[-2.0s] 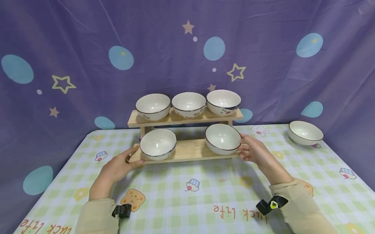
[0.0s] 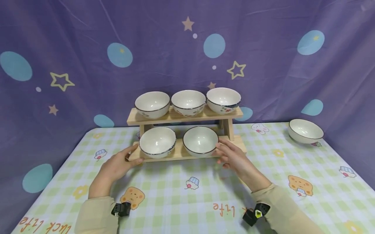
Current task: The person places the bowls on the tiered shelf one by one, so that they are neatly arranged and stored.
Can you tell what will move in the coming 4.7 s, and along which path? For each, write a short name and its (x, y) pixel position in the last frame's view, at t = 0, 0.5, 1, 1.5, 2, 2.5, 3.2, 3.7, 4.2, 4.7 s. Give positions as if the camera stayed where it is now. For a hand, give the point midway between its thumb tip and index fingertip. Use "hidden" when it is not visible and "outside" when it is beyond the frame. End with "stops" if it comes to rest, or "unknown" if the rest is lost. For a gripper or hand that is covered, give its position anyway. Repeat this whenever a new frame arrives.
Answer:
right hand: (213, 140) (214, 140) (219, 140) (233, 134) (246, 130) (260, 126) (283, 125) (297, 129) unknown

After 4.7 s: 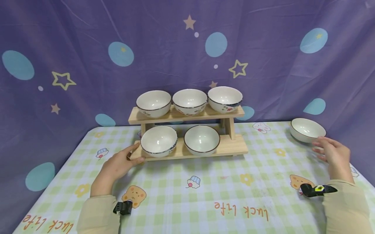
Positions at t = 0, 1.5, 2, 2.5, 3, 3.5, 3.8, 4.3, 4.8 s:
white bowl with dark rim: (308, 130) (308, 130) (309, 130) (308, 129) (308, 129) (305, 132) (303, 132) (300, 131) (293, 130)
right hand: (312, 137) (316, 135) (308, 135) (308, 135) (308, 136) (310, 140) (311, 140) (309, 137) (303, 133)

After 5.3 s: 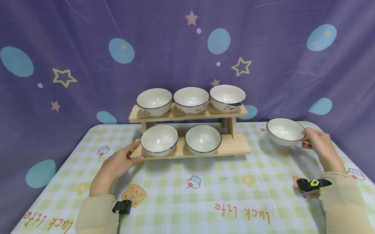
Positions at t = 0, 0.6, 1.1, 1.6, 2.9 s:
white bowl with dark rim: (286, 132) (273, 132) (267, 130) (260, 131) (241, 138)
right hand: (297, 132) (283, 129) (278, 129) (271, 129) (251, 133)

